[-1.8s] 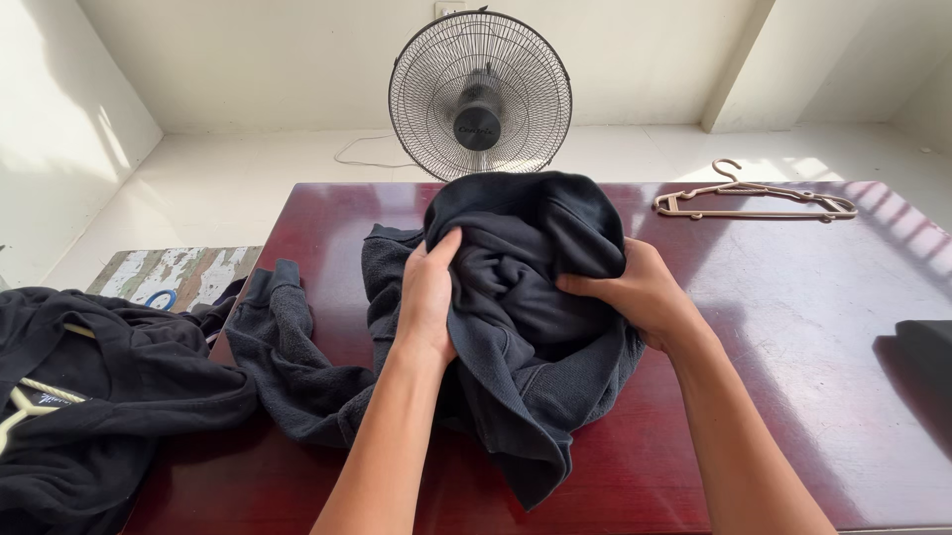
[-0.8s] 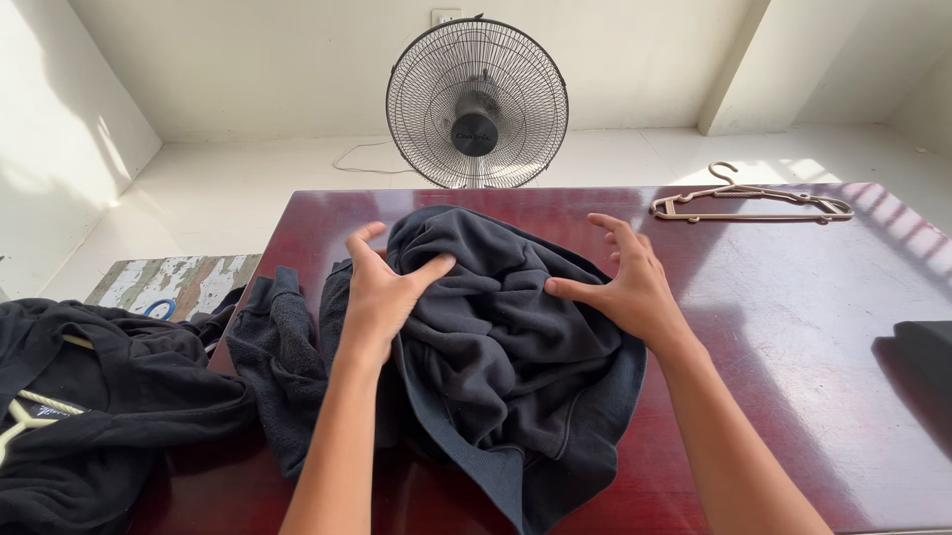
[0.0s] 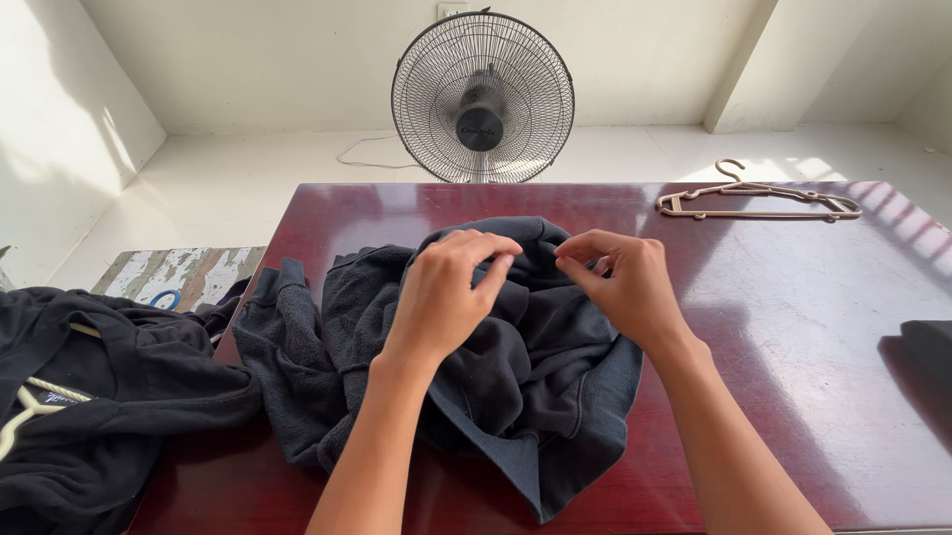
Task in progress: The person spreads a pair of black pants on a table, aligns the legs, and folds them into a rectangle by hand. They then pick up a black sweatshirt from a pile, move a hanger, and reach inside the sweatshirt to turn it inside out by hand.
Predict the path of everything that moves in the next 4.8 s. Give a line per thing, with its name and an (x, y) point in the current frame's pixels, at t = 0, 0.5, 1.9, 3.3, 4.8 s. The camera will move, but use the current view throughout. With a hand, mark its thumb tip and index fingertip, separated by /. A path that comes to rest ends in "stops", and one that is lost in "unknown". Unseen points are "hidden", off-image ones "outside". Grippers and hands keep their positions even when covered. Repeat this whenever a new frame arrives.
black sweatshirt: (483, 351) (495, 346) (499, 273) (506, 310) (514, 313)
left hand: (505, 259)/(509, 253) (518, 271)/(490, 211) (350, 232)/(340, 228) (326, 216)/(345, 253) (388, 220)/(355, 201)
right hand: (569, 262)/(572, 248) (562, 237)/(562, 226) (698, 255)/(698, 229) (699, 255)/(705, 241) (687, 202)/(671, 204)

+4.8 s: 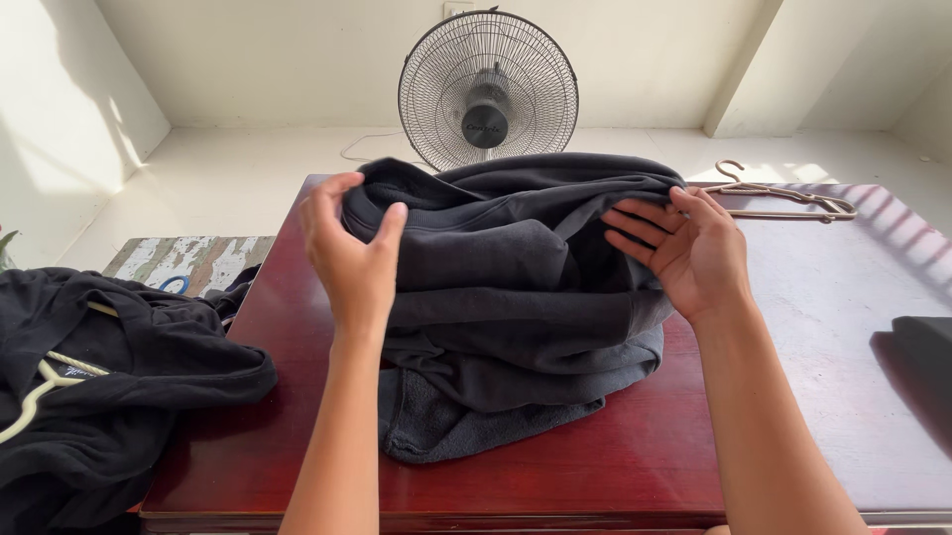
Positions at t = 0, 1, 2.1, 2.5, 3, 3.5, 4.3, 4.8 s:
black sweatshirt: (513, 297) (504, 310) (503, 328) (507, 324) (501, 313) stops
left hand: (393, 203)/(361, 184) (443, 207)/(445, 201) (535, 321)/(538, 314) (492, 331)/(495, 325) (527, 257)/(525, 246) (425, 190)/(430, 191) (494, 281)/(517, 264) (540, 292)/(518, 217)
right hand: (681, 193)/(665, 195) (581, 223)/(573, 221) (583, 292)/(558, 292) (548, 328)/(553, 307) (591, 202)/(585, 213) (565, 267)/(577, 255) (575, 240)/(599, 238) (541, 269)/(551, 266)

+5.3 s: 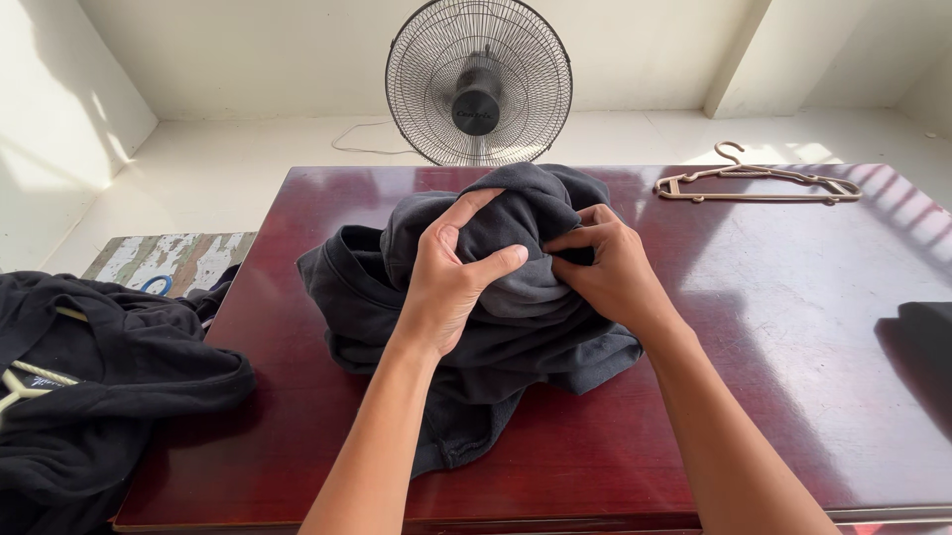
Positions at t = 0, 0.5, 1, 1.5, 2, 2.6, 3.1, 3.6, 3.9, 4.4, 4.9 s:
left hand: (526, 253)/(515, 190) (508, 266)/(503, 220) (511, 231)/(494, 231) (442, 194)/(441, 208) (436, 195)/(431, 215) (499, 230)/(492, 219) (533, 251)/(530, 240) (499, 249)/(494, 263) (481, 264)/(483, 269) (511, 301)/(492, 230) (547, 290)/(537, 277)
right hand: (552, 264)/(542, 243) (579, 205)/(569, 197) (561, 260)/(547, 239) (570, 294)/(549, 301) (565, 227)/(566, 230) (558, 275)/(566, 267) (586, 241)/(597, 241) (544, 279)/(538, 258) (567, 286)/(568, 266) (574, 271)/(587, 273) (557, 295)/(556, 271)

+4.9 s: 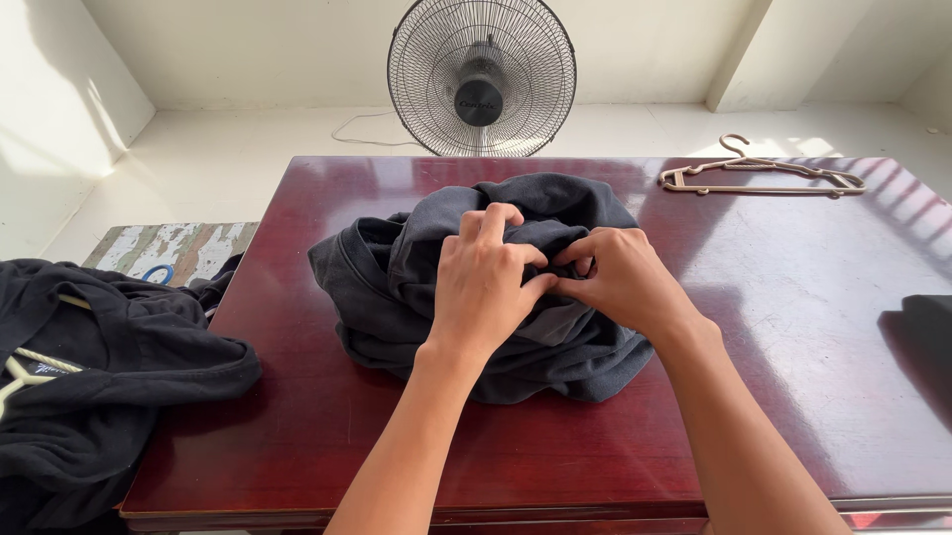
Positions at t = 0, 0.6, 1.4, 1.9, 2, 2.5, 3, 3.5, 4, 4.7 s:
left hand: (551, 277)/(540, 264) (531, 297)/(516, 276) (512, 218)/(500, 207) (489, 251)/(522, 238) (493, 249)/(524, 234) (482, 243)/(504, 185) (499, 220)/(488, 223) (548, 249)/(542, 225) (524, 232)/(519, 223) (541, 245)/(548, 236)
right hand: (560, 283)/(559, 259) (557, 284)/(551, 277) (566, 223)/(581, 216) (575, 246)/(559, 232) (569, 264)/(549, 245) (581, 217)/(589, 208) (600, 203)/(601, 197) (579, 210)/(572, 211) (604, 209)/(608, 188) (590, 219)/(583, 207)

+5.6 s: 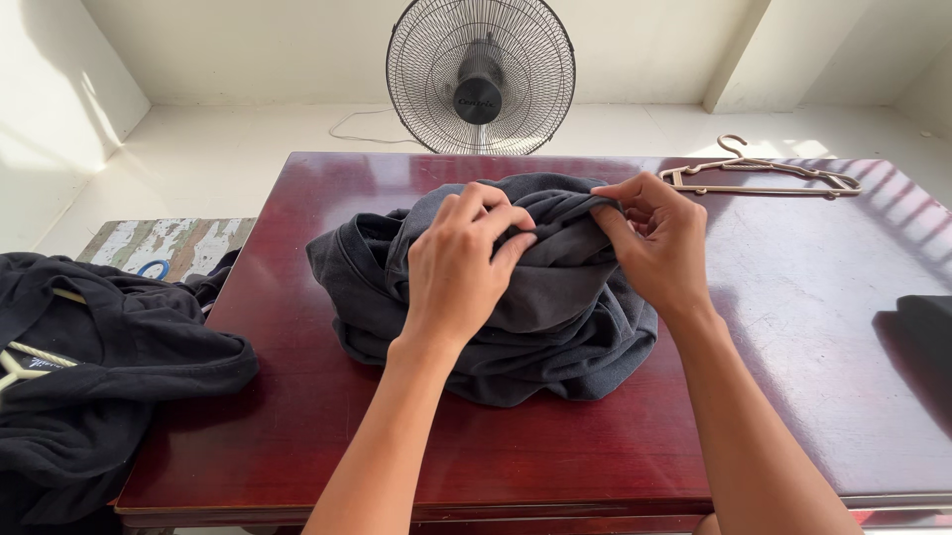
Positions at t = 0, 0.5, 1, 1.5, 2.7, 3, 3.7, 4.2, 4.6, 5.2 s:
black sweatshirt: (498, 293) (495, 293) (497, 291) (496, 294) (490, 294) (494, 292) (510, 284) (515, 288) (519, 269) (536, 278)
left hand: (532, 241)/(528, 233) (530, 259)/(531, 243) (557, 264)/(545, 245) (561, 239)/(522, 254) (506, 208)/(487, 202) (477, 182)/(482, 198) (501, 223)/(497, 201) (438, 232)/(424, 210) (395, 191)/(384, 172) (490, 261)/(471, 236)
right hand: (595, 206)/(597, 196) (576, 220)/(572, 202) (568, 242)/(558, 228) (588, 206)/(583, 194) (553, 238)/(560, 202) (555, 229)/(574, 199) (714, 156)/(687, 159) (709, 165)/(728, 139) (729, 189)/(723, 171) (622, 212)/(618, 193)

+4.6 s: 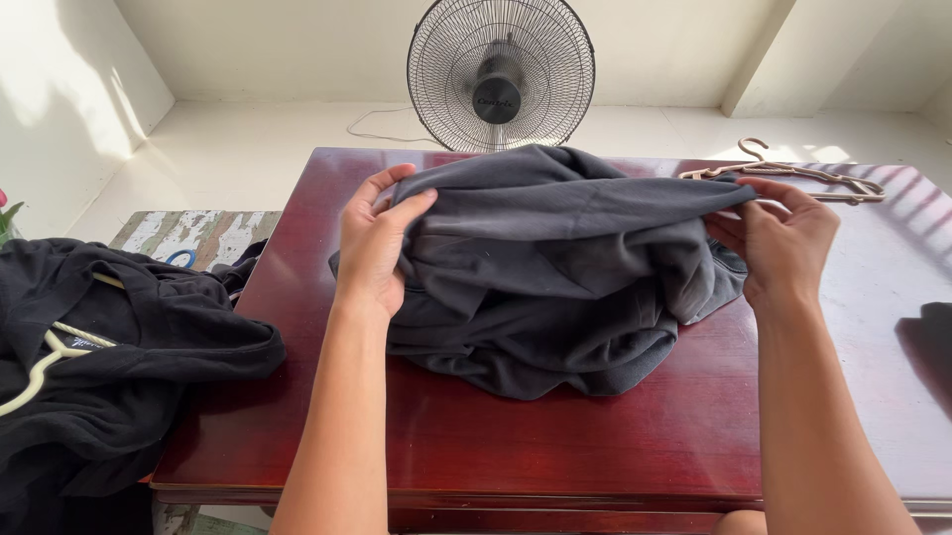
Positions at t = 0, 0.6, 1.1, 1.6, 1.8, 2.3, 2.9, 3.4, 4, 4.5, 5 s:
black sweatshirt: (535, 270) (552, 279) (543, 292) (516, 265) (527, 234) (546, 246) (547, 266) (556, 251) (561, 278) (541, 244) (531, 259)
left hand: (418, 191)/(407, 173) (509, 261)/(489, 237) (389, 186)/(389, 194) (277, 219)/(299, 215) (347, 191)/(341, 196) (412, 195)/(376, 173) (519, 249)/(422, 137) (450, 208)/(425, 160) (528, 294)/(521, 269) (494, 204)/(482, 223) (403, 178)/(399, 205)
right hand: (744, 196)/(738, 178) (638, 216)/(634, 198) (576, 246)/(605, 222) (604, 301)/(584, 269) (715, 169)/(706, 161) (506, 313)/(527, 241) (599, 206)/(569, 212) (645, 223)/(657, 181) (588, 242)/(600, 233) (597, 266)/(553, 262) (519, 340)/(526, 332)

